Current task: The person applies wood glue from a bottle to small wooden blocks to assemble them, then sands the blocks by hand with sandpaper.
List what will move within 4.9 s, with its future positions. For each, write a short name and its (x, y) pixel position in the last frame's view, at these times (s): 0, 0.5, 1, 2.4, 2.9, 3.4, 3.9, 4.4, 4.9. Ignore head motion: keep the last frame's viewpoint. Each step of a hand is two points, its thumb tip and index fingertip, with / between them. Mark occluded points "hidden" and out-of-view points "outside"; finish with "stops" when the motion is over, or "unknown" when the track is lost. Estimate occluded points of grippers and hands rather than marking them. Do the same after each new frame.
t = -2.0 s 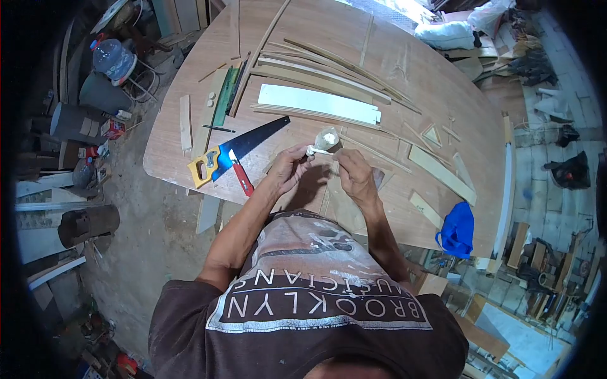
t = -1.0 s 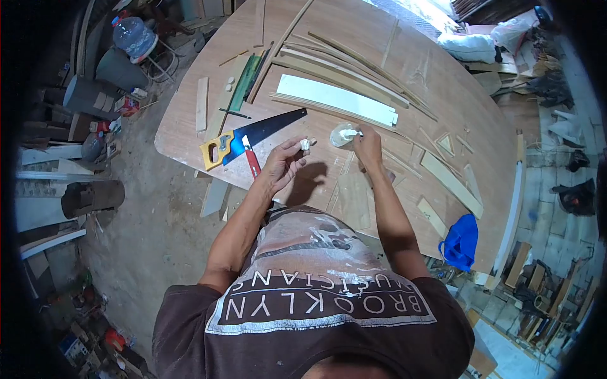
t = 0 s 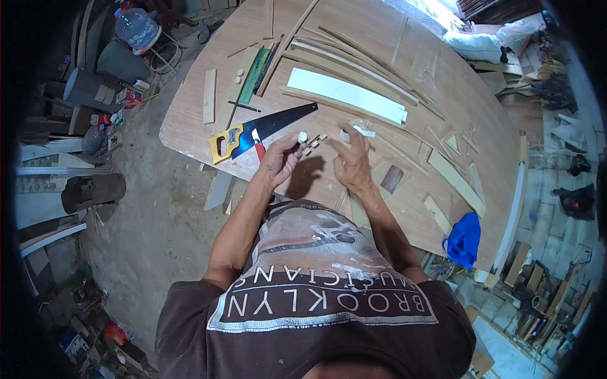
small round wooden block: (303, 137) (288, 135) (291, 137) stops
left hand: (294, 138)/(304, 133) (289, 135)/(289, 133) (292, 136)/(294, 135) (288, 140)/(296, 134) (292, 136)/(294, 134) (292, 136)/(294, 135) (289, 130)/(289, 128) (235, 83)/(230, 81) (244, 86)/(243, 86)
right hand: (342, 156)/(328, 139) (321, 169)/(322, 160) (312, 164)/(317, 157) (310, 155)/(321, 149) (310, 154)/(321, 151) (310, 153)/(321, 150) (313, 155)/(324, 152) (337, 174)/(346, 169) (355, 187)/(375, 178)

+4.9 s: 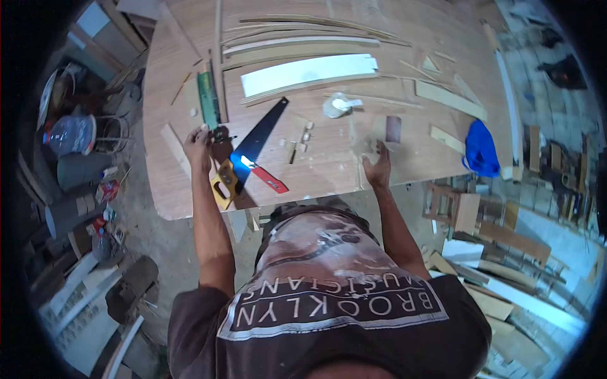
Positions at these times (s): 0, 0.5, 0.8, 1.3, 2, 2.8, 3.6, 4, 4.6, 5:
small round wooden block: (204, 128) (300, 151) (320, 158) (336, 161) (371, 158) (385, 159) (385, 162) (374, 158) (366, 148) (368, 141)
wooden sanding board with sandpaper: (368, 156) (368, 156) (368, 156) (376, 163) (371, 163) (395, 142) (377, 124) (367, 127) (373, 124) (385, 125)
left hand: (206, 126)/(205, 126) (303, 154)/(299, 145) (319, 161)/(315, 152) (339, 165)/(331, 150) (375, 160)/(372, 149) (383, 159)/(384, 151) (386, 159)/(389, 154) (374, 159)/(376, 153) (366, 150)/(368, 141) (368, 145)/(369, 136)
right hand: (364, 158)/(379, 140) (350, 133)/(351, 113) (348, 115)/(343, 109) (368, 160)/(373, 138) (392, 181)/(396, 143) (414, 149)/(411, 126) (397, 134)/(401, 105) (380, 134)/(385, 106) (382, 128)/(395, 105) (396, 133)/(408, 111)

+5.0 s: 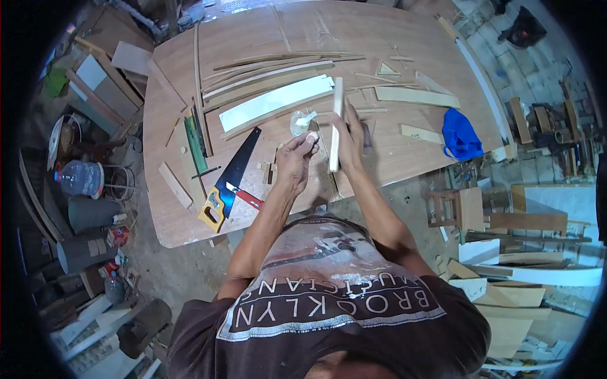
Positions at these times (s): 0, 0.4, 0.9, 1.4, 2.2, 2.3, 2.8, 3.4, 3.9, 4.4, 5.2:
wooden sanding board with sandpaper: (337, 125) (333, 127) (331, 146) (318, 146) (327, 148) (325, 145) (327, 149) (314, 135) (318, 131) (326, 119) (305, 129)
right hand: (330, 120)/(342, 101) (331, 119)/(341, 104) (331, 133)/(334, 111) (311, 144)/(318, 117) (321, 141)/(321, 119) (322, 138)/(322, 116) (323, 141)/(325, 119) (307, 130)/(312, 108) (313, 124)/(318, 105) (317, 113)/(323, 92) (303, 121)/(305, 100)

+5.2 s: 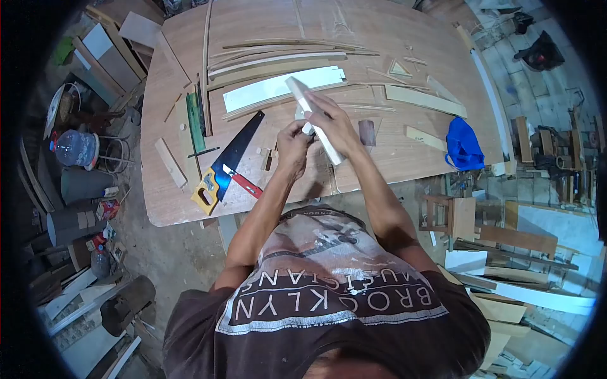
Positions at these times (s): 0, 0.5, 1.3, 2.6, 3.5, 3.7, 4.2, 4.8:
small round wooden block: (308, 128) (333, 133) (333, 135) (324, 129) (325, 127) (325, 130) (328, 131) (322, 131)
wooden sanding board with sandpaper: (314, 120) (346, 130) (355, 118) (349, 120) (352, 128) (335, 125) (338, 128) (346, 120)
left hand: (312, 131)/(315, 122) (329, 133)/(336, 125) (333, 138)/(336, 130) (323, 130)/(324, 121) (322, 129)/(328, 120) (324, 131)/(328, 123) (328, 134)/(329, 124) (322, 133)/(323, 123)
right hand: (313, 112)/(318, 90) (344, 125)/(353, 106) (349, 108)/(350, 96) (348, 110)/(350, 98) (351, 115)/(349, 101) (333, 114)/(338, 100) (337, 117)/(336, 103) (347, 108)/(341, 98)

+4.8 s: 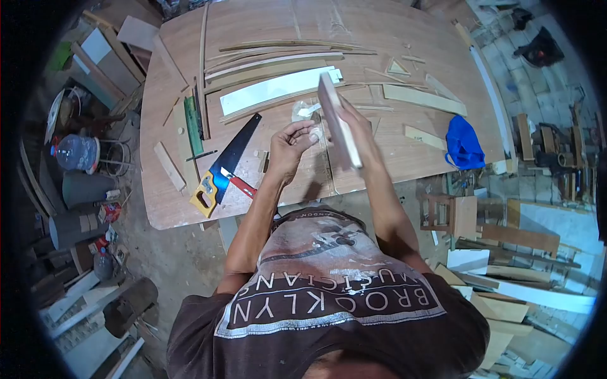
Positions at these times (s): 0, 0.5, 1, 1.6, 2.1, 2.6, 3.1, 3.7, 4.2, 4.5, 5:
small round wooden block: (316, 134) (314, 133) (312, 136) (314, 133) (314, 138) (311, 138) (310, 133) (299, 130) (302, 132) (298, 130) (303, 133)
wooden sanding board with sandpaper: (340, 121) (330, 134) (334, 131) (324, 113) (322, 130) (322, 136) (324, 122) (326, 117) (318, 109) (320, 135) (315, 126)
left hand: (316, 135)/(316, 125) (313, 136)/(305, 127) (312, 141)/(309, 132) (317, 135)/(316, 125) (317, 143)/(318, 133) (312, 142)/(312, 134) (306, 138)/(308, 128) (295, 134)/(300, 125) (299, 135)/(302, 124) (294, 132)/(299, 123) (304, 136)/(306, 127)
right hand: (339, 109)/(334, 99) (325, 128)/(329, 104) (338, 120)/(331, 105) (317, 107)/(330, 85) (317, 124)/(324, 102) (314, 128)/(324, 109) (319, 110)/(320, 98) (325, 105)/(323, 91) (314, 100)/(317, 85) (316, 129)/(319, 105) (306, 127)/(317, 98)

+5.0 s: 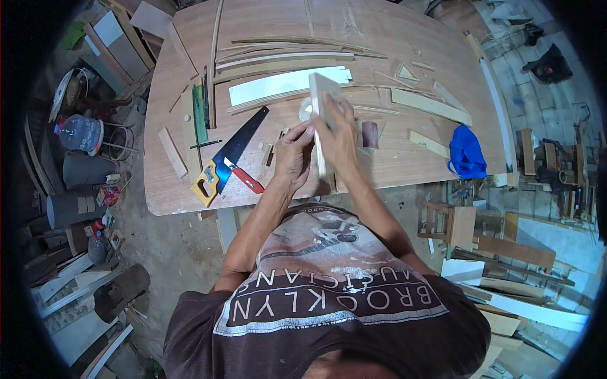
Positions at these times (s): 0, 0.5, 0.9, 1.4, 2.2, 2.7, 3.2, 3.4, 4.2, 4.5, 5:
small round wooden block: (311, 127) (312, 127) (317, 129) (323, 131) (323, 136) (324, 136) (327, 143) (328, 145) (318, 135) stops
wooden sanding board with sandpaper: (323, 121) (325, 112) (325, 138) (340, 112) (328, 110) (327, 114) (329, 144) (333, 119) (329, 131) (350, 145) (346, 139)
left hand: (311, 130)/(314, 122) (309, 131)/(311, 123) (316, 131)/(322, 124) (317, 130)/(322, 124) (326, 139)/(325, 128) (327, 137)/(326, 129) (324, 138)/(322, 131) (327, 147)/(326, 141) (327, 142)/(327, 130) (321, 139)/(322, 129) (320, 138)/(323, 129)
right hand: (315, 121)/(328, 94) (318, 113)/(329, 88) (315, 141)/(327, 113) (332, 108)/(345, 88) (326, 103)/(337, 81) (322, 105)/(332, 85) (324, 141)/(331, 113) (325, 110)/(332, 94) (324, 138)/(331, 110) (342, 148)/(353, 122) (337, 141)/(346, 113)

